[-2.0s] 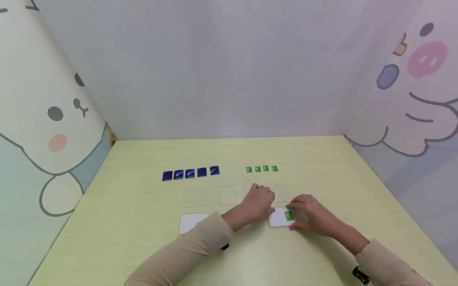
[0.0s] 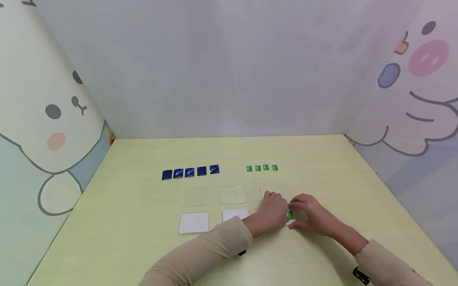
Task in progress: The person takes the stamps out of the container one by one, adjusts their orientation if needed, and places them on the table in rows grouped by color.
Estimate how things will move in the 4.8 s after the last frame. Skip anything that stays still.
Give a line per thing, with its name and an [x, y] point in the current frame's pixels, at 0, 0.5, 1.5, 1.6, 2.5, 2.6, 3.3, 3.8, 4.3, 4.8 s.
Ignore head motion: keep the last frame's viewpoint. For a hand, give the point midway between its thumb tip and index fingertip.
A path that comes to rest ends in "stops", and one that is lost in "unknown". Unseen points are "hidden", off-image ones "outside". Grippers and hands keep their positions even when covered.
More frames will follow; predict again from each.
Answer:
green stamp: [291, 214] [292, 215] hidden hidden [280, 212] [280, 212] [280, 213] [279, 213] [271, 206] [264, 199]
left hand: [288, 219] [290, 218] [286, 215] [285, 215] [278, 208] [277, 209] [278, 210] [275, 210] [267, 206] [262, 198]

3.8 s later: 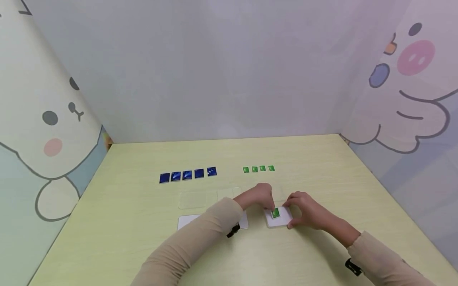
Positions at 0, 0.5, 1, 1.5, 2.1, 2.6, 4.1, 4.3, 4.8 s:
green stamp: [276, 213] [268, 206] [261, 199] [253, 193] [248, 188] [243, 183] [237, 171] stops
left hand: [272, 210] [264, 206] [259, 198] [253, 193] [247, 187] [242, 182] [234, 168] stops

